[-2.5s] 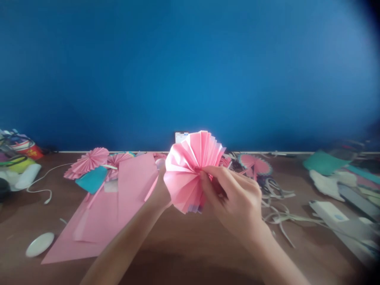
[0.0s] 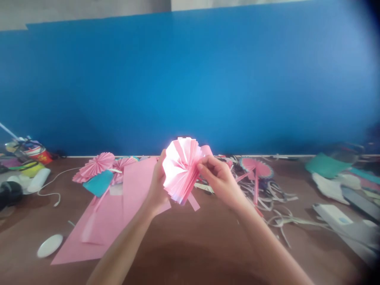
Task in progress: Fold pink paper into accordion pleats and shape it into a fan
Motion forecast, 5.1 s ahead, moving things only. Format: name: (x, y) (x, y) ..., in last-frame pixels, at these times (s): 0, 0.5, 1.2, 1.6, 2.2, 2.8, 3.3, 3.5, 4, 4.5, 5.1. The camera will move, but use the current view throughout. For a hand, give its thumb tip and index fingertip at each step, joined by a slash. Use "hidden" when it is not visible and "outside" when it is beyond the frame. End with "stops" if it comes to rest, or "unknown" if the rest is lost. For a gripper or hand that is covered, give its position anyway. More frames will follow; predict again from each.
pink pleated paper fan: (182, 169) (188, 182) (186, 183) (182, 179) (193, 183) (195, 170) (196, 168) (197, 167) (197, 167) (198, 165) (202, 163)
left hand: (184, 170)/(179, 164) (185, 162)/(185, 172) (181, 157)/(179, 168) (172, 154)/(173, 165) (187, 162)/(185, 169) (170, 151)/(172, 160) (174, 151)/(172, 166) (176, 153)/(174, 165) (179, 155)/(178, 163) (181, 157)/(179, 167) (186, 174)/(178, 180)
right hand: (198, 165)/(199, 172) (198, 163)/(192, 166) (199, 162)/(197, 171) (200, 160)/(200, 169) (195, 171)/(201, 178) (203, 161)/(214, 171) (206, 160)/(214, 170) (208, 159)/(215, 169) (208, 161)/(218, 169) (210, 159)/(220, 168) (212, 158)/(223, 166)

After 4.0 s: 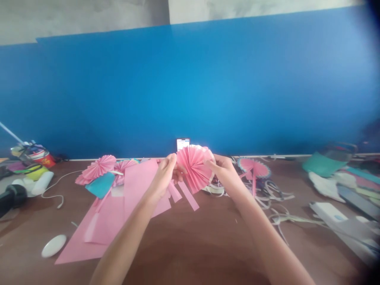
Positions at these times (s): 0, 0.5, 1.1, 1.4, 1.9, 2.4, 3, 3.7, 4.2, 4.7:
pink pleated paper fan: (195, 167) (196, 165) (200, 163) (205, 159) (192, 172) (190, 194) (171, 199) (172, 202) (174, 203) (171, 206)
tangle of thin paper strips: (217, 187) (217, 187) (217, 187) (217, 187) (217, 187) (217, 187) (217, 187) (226, 179) (224, 190) (230, 185)
left hand: (178, 156)/(177, 164) (179, 158)/(178, 168) (185, 174)/(177, 180) (174, 179)/(169, 183) (193, 178)/(186, 151) (192, 190)/(193, 179) (172, 195)/(170, 186) (173, 196)/(174, 188) (175, 197)/(176, 189) (173, 201)/(176, 193)
right hand: (205, 161)/(214, 168) (207, 159)/(217, 167) (209, 158)/(219, 166) (214, 156)/(222, 163) (199, 169)/(210, 176) (193, 176)/(194, 181) (209, 191)/(207, 190) (206, 183)/(207, 181) (223, 176)/(220, 175) (212, 187)/(210, 184)

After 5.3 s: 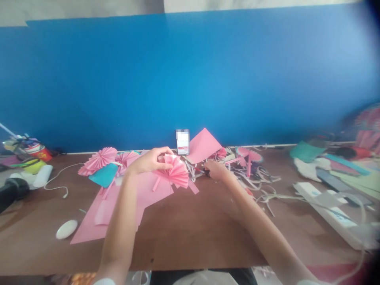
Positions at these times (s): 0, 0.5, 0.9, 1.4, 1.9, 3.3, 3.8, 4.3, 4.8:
pink pleated paper fan: (175, 170) (173, 170) (175, 170) (172, 169) (177, 171) (173, 166) (172, 162) (170, 185) (172, 188)
black-handled scissors: (204, 172) (205, 176) (206, 178) (212, 175) (211, 176) (228, 176) (207, 189) (209, 191) (207, 185)
left hand: (173, 167)/(173, 159) (172, 164)/(171, 156) (174, 165)/(173, 156) (172, 163)/(170, 154) (175, 165)/(174, 156) (169, 158)/(167, 151) (166, 154)/(163, 148) (163, 174)/(167, 158) (172, 178)/(180, 161)
right hand: (210, 170)/(207, 171) (213, 176)/(206, 172) (213, 178)/(207, 179) (216, 177)/(209, 173) (217, 177)/(207, 170) (232, 180)/(223, 172) (212, 189)/(206, 188) (211, 190)/(206, 184) (213, 186)/(210, 187)

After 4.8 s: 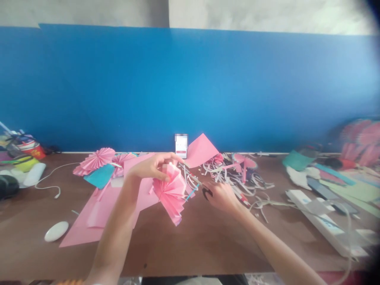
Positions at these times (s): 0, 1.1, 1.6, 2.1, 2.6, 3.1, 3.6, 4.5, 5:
pink pleated paper fan: (171, 191) (183, 194) (183, 194) (183, 196) (184, 195) (182, 192) (173, 193) (175, 194) (182, 192)
black-handled scissors: (205, 189) (206, 186) (205, 185) (207, 185) (209, 186) (206, 187) (221, 196) (200, 190) (203, 187)
left hand: (171, 181)/(180, 165) (194, 180)/(193, 181) (193, 181)/(187, 182) (192, 182)/(185, 182) (192, 182)/(186, 182) (191, 178)/(185, 180) (182, 178)/(178, 178) (184, 179)/(182, 179) (187, 177)/(185, 178)
right hand: (210, 191)/(207, 192) (210, 185)/(205, 180) (210, 186)/(204, 180) (213, 185)/(207, 180) (214, 186)/(208, 179) (212, 188)/(208, 178) (223, 195)/(213, 196) (199, 190)/(197, 195) (202, 187)/(202, 194)

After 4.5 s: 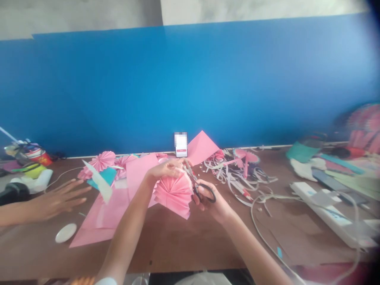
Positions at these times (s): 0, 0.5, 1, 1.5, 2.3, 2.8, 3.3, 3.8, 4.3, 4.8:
pink pleated paper fan: (175, 192) (181, 190) (180, 191) (180, 192) (180, 196) (181, 179) (182, 164) (186, 168) (185, 170) (191, 169)
black-handled scissors: (198, 187) (201, 184) (199, 179) (199, 182) (207, 183) (211, 177) (202, 182) stops
right hand: (197, 188)/(196, 192) (201, 184)/(202, 191) (202, 180)/(204, 188) (202, 185)/(201, 190) (211, 182)/(202, 185) (211, 172)/(206, 174) (208, 185)/(208, 179) (210, 188)/(205, 187) (208, 182)/(208, 185) (199, 157)/(195, 150)

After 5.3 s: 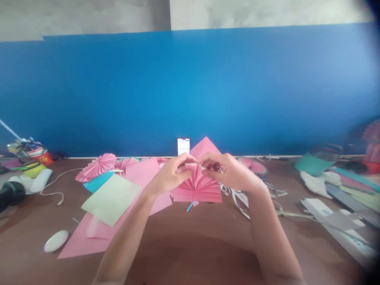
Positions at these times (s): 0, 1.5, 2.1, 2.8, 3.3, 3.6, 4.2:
pink pleated paper fan: (197, 184) (195, 179) (196, 183) (201, 177) (200, 166) (201, 157) (184, 153)
left hand: (194, 169)/(199, 165) (196, 164)/(198, 160) (196, 162)/(195, 169) (189, 157)/(186, 164) (169, 151)/(196, 155) (156, 148)/(186, 147) (184, 150)/(185, 146)
right hand: (206, 171)/(198, 167) (204, 168)/(196, 164) (202, 172)/(197, 165) (211, 166)/(204, 152) (219, 152)/(218, 139) (221, 145)/(222, 136) (202, 154)/(196, 151)

